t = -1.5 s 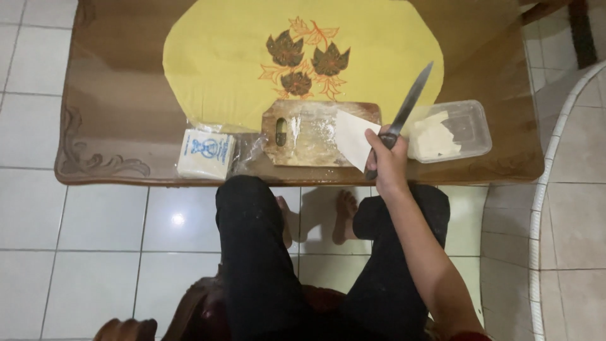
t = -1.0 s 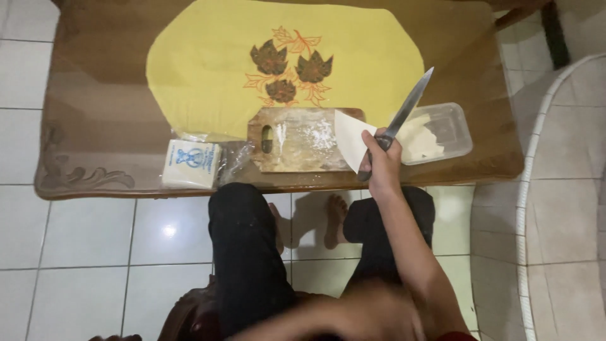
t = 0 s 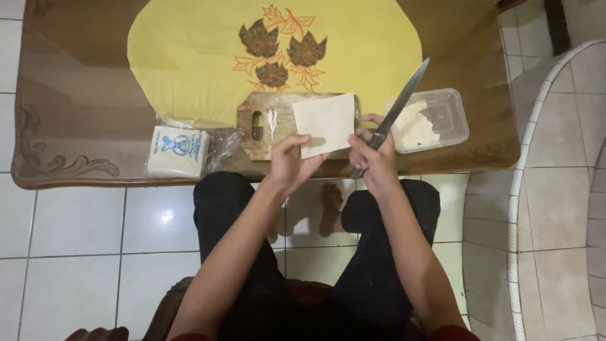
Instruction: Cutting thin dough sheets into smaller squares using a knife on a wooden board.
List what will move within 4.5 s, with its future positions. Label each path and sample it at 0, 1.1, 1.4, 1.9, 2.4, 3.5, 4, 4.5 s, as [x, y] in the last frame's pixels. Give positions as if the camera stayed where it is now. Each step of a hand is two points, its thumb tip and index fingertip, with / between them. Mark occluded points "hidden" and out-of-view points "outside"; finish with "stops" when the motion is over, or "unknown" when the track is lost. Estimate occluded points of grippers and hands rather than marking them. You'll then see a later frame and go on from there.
black-handled knife: [390, 118] [325, 126] [325, 129] [325, 130] [314, 136] [311, 144] [346, 123] [352, 112]
square pale dough sheet: [325, 124] [299, 123] [298, 127] [299, 131] [299, 129] [291, 125] [305, 125] [301, 125]
left hand: [312, 140]/[321, 117] [304, 128]/[313, 109] [301, 134]/[308, 119] [301, 138]/[310, 123] [301, 137]/[310, 122] [289, 112]/[297, 88] [297, 131]/[304, 102] [309, 127]/[309, 125]
right hand: [350, 136]/[364, 119] [324, 133]/[324, 158] [320, 134]/[321, 156] [324, 131]/[324, 151] [322, 139]/[320, 162] [321, 142]/[319, 162] [322, 135]/[329, 138] [344, 122]/[339, 128]

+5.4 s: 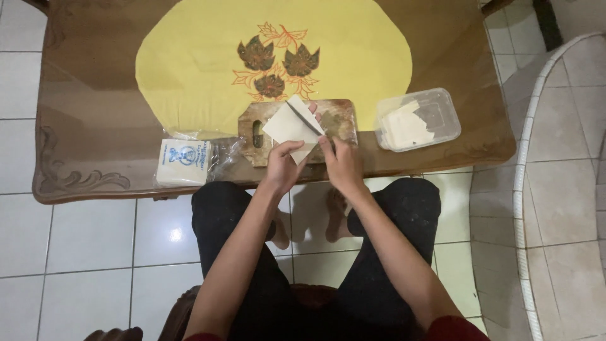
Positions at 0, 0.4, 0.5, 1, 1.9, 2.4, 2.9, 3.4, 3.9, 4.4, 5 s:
black-handled knife: [318, 134] [303, 142] [320, 133] [309, 148] [360, 111] [334, 123] [295, 143] [319, 132] [317, 131] [300, 139] [332, 129]
square pale dough sheet: [293, 127] [292, 128] [292, 128] [291, 130] [311, 127] [293, 129] [287, 127] [288, 129] [283, 127] [284, 123] [277, 127]
left hand: [302, 142]/[302, 134] [301, 141]/[305, 136] [300, 141]/[305, 136] [302, 137]/[304, 133] [301, 134]/[305, 118] [307, 138]/[302, 133] [296, 147]/[295, 137] [301, 144]/[299, 132] [292, 141]/[288, 132] [290, 141]/[288, 130] [285, 125]/[281, 111]
right hand: [314, 139]/[321, 150] [313, 142]/[313, 159] [320, 136]/[321, 154] [317, 140]/[317, 162] [332, 125]/[336, 128] [332, 130]/[332, 126] [305, 138]/[325, 116] [318, 137]/[334, 114] [326, 136]/[335, 111] [316, 143]/[320, 118] [339, 134]/[339, 123]

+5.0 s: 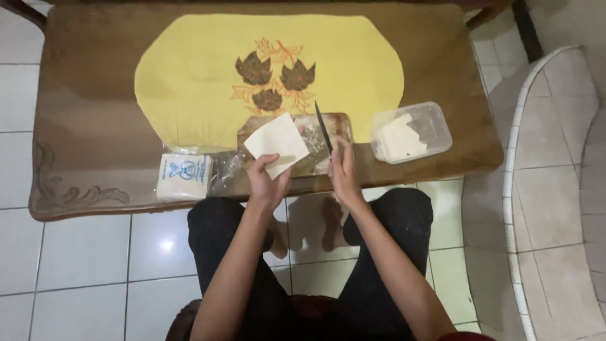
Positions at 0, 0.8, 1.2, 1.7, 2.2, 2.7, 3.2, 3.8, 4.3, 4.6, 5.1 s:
black-handled knife: [329, 145] [352, 166] [340, 170] [326, 173] [318, 171] [319, 174] [315, 171] [331, 161] [334, 157] [319, 161] [332, 156]
square pale dough sheet: [276, 145] [258, 156] [252, 158] [256, 166] [245, 168] [244, 168] [241, 168] [234, 164] [236, 161] [241, 160] [246, 159]
left hand: [284, 143]/[279, 129] [258, 149]/[254, 132] [252, 146]/[250, 136] [248, 157]/[248, 146] [238, 161]/[238, 148] [237, 163]/[237, 152] [233, 164]/[234, 151] [225, 156]/[226, 143] [231, 156]/[230, 143] [235, 154]/[234, 141] [243, 157]/[239, 141]
right hand: [336, 150]/[335, 139] [355, 176]/[355, 163] [339, 179]/[340, 166] [324, 181]/[325, 170] [318, 179]/[319, 164] [319, 187]/[318, 174] [313, 185]/[313, 172] [326, 169]/[328, 156] [333, 165]/[331, 153] [322, 168]/[320, 156] [327, 165]/[326, 154]

